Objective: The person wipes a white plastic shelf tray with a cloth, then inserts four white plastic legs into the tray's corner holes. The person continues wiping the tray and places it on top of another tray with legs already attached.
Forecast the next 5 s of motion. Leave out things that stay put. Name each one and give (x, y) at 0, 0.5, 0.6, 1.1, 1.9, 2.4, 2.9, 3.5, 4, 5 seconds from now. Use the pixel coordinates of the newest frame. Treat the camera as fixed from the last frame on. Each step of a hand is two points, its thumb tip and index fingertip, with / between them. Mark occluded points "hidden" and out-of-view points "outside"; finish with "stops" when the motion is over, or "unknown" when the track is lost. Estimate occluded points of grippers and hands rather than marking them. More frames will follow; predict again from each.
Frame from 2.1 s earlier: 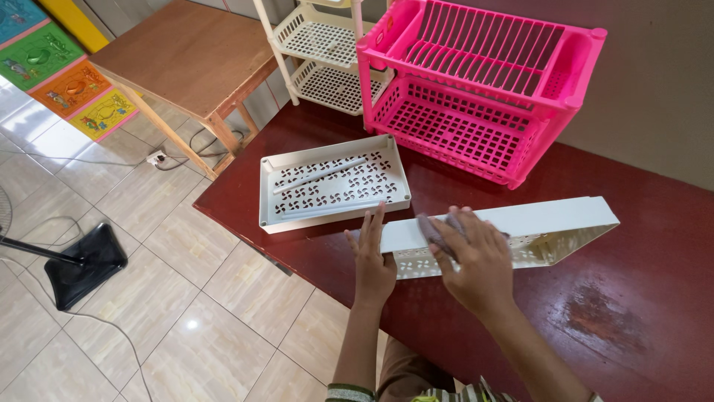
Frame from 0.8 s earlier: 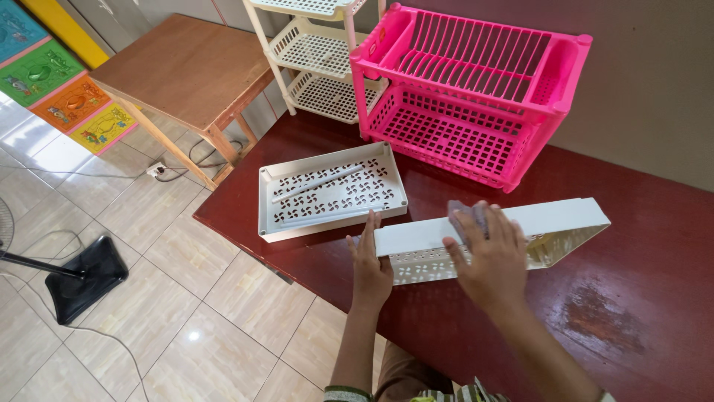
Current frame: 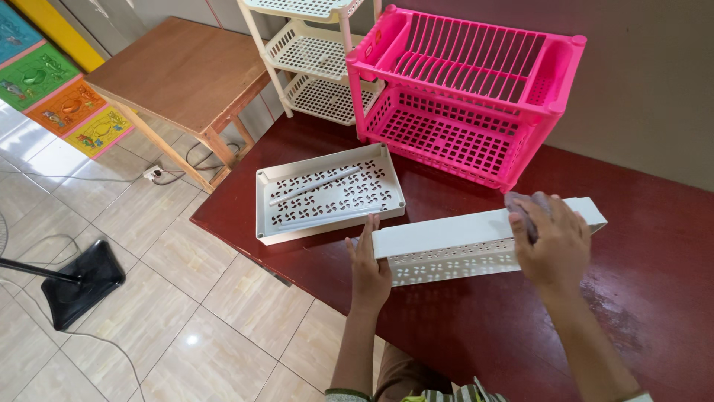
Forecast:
white perforated shelf tray: (486, 240) (491, 239) (492, 239) (484, 241) (478, 249) (523, 290) (555, 323) (565, 320) (591, 300) (591, 300)
mauve cloth: (524, 210) (433, 222) (395, 233) (520, 211) (559, 284) (641, 340) (679, 397) outside (451, 256) (388, 257)
left hand: (385, 244)/(370, 214) (389, 245)/(374, 215) (394, 246)/(372, 217) (381, 250)/(372, 215) (381, 253)/(379, 247) (440, 252)/(438, 218) (479, 268)/(488, 235) (497, 257)/(495, 223) (409, 230)/(403, 203) (300, 208)/(295, 190)
right hand: (514, 216)/(522, 200) (414, 246)/(427, 218) (378, 263)/(387, 233) (508, 217)/(518, 201) (567, 262)/(572, 242) (648, 311)/(670, 308) (694, 368)/outside (709, 353)/outside (452, 268)/(454, 245) (325, 207)/(323, 183)

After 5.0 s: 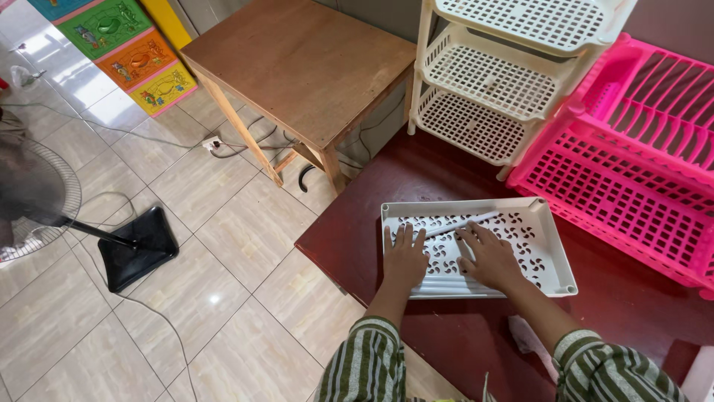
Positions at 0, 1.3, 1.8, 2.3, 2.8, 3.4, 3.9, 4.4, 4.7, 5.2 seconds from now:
white perforated shelf tray: (703, 380) (703, 380) (703, 380) (703, 380) (703, 380) outside outside outside outside outside
white plastic leg: (452, 227) (468, 269) (514, 258) (629, 313) outside outside outside outside outside outside
left hand: (427, 254)/(421, 230) (450, 270)/(441, 266) (463, 242)/(456, 240) (537, 271)/(535, 270) (662, 375)/(654, 369) outside/(667, 398) outside outside outside outside
right hand: (460, 260)/(460, 229) (485, 275)/(484, 267) (551, 274)/(563, 274) (695, 331)/(693, 331) outside outside outside outside outside outside

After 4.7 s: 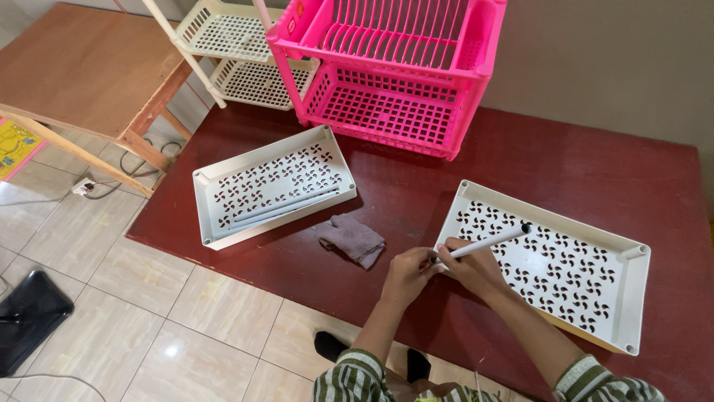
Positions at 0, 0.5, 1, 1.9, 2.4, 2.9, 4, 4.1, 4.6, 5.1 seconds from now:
white plastic leg: (482, 245) (483, 237) (517, 230) (473, 235) (455, 232) (516, 217) (473, 214) (479, 212) (461, 222) (450, 234)
left hand: (439, 267)/(434, 251) (439, 269)/(434, 253) (437, 266)/(436, 251) (434, 267)/(432, 253) (424, 252)/(424, 230) (431, 246)/(434, 230) (431, 203)/(441, 193) (425, 230)/(435, 200) (444, 274)/(433, 248) (440, 274)/(434, 254)
right hand: (441, 250)/(446, 258) (442, 247)/(449, 259) (464, 239)/(463, 250) (434, 245)/(445, 257) (428, 248)/(438, 257) (455, 233)/(452, 247) (455, 230)/(455, 228) (456, 227)/(456, 227) (441, 240)/(445, 235) (431, 255)/(434, 249)

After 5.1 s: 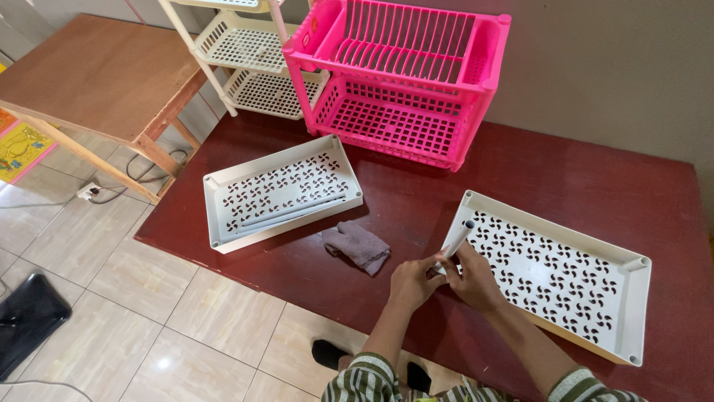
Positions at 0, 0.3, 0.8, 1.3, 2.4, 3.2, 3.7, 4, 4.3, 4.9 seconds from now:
white perforated shelf tray: (543, 276) (542, 276) (545, 278) (543, 276) (545, 264) (545, 264) (545, 264) (545, 264) (545, 264) (525, 259)
white plastic leg: (293, 209) (293, 209) (293, 209) (293, 209) (288, 212) (285, 189) (362, 167) (581, 212) outside outside
left hand: (445, 281)/(439, 261) (450, 280)/(440, 258) (450, 283)/(444, 255) (453, 281)/(446, 252) (280, 224)/(283, 221) (277, 190)/(275, 190) (330, 148)/(327, 125) (471, 197)/(472, 169) (564, 268)/(575, 247) (555, 326)/(562, 312)
right hand: (438, 261)/(441, 256) (442, 254)/(445, 247) (459, 201)/(463, 242) (450, 205)/(463, 238) (316, 211)/(311, 205) (308, 198)/(309, 192) (371, 176)/(373, 169) (547, 223)/(555, 208) outside outside

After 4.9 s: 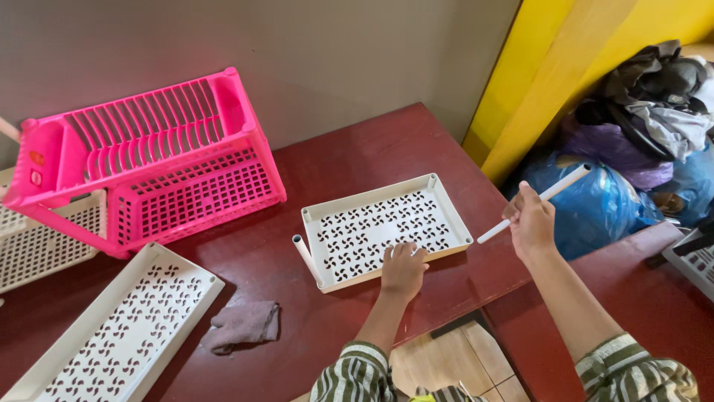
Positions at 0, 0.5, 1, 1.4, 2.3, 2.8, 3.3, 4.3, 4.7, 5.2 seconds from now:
white perforated shelf tray: (385, 232) (389, 232) (393, 228) (391, 228) (390, 230) (389, 230) (390, 230) (392, 225) (396, 224) (398, 242)
white plastic leg: (533, 203) (517, 196) (511, 221) (545, 200) (506, 193) (505, 196) (501, 197) (507, 199) (508, 202) (436, 127)
left hand: (427, 266)/(424, 253) (418, 259)/(417, 256) (422, 257)/(419, 254) (422, 256)/(417, 252) (422, 260)/(416, 252) (421, 261)/(417, 253) (421, 259)/(417, 252) (424, 250)/(419, 235) (387, 264)/(378, 259) (366, 265)/(352, 267)
right hand: (525, 185)/(531, 208) (513, 176)/(516, 195) (502, 214)/(487, 188) (511, 191)/(507, 219) (480, 196)/(482, 206) (501, 158)/(513, 186) (497, 167)/(510, 193) (501, 171)/(511, 167) (553, 175)/(504, 192) (465, 199)/(466, 191)

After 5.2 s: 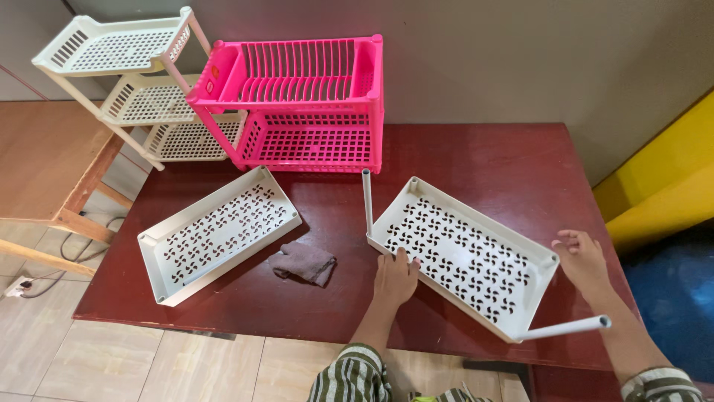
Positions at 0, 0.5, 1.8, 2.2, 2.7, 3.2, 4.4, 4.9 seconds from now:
white perforated shelf tray: (461, 256) (482, 275) (461, 233) (469, 232) (479, 237) stops
white plastic leg: hidden hidden hidden hidden (224, 263) (244, 254) (235, 238) (413, 231)
left hand: (417, 263)/(404, 259) (432, 243)/(426, 223) (385, 256)/(376, 230) (387, 236)/(380, 223) (309, 230)/(309, 219) (250, 252)/(245, 259) (274, 233)/(279, 231) (355, 242)/(359, 242)
right hand: (556, 244)/(562, 236) (528, 254)/(530, 266) (511, 259)/(502, 271) (519, 263)/(511, 270) (380, 247)/(374, 253) (292, 240)/(286, 241) (294, 203)/(283, 212) (497, 191)/(480, 224)

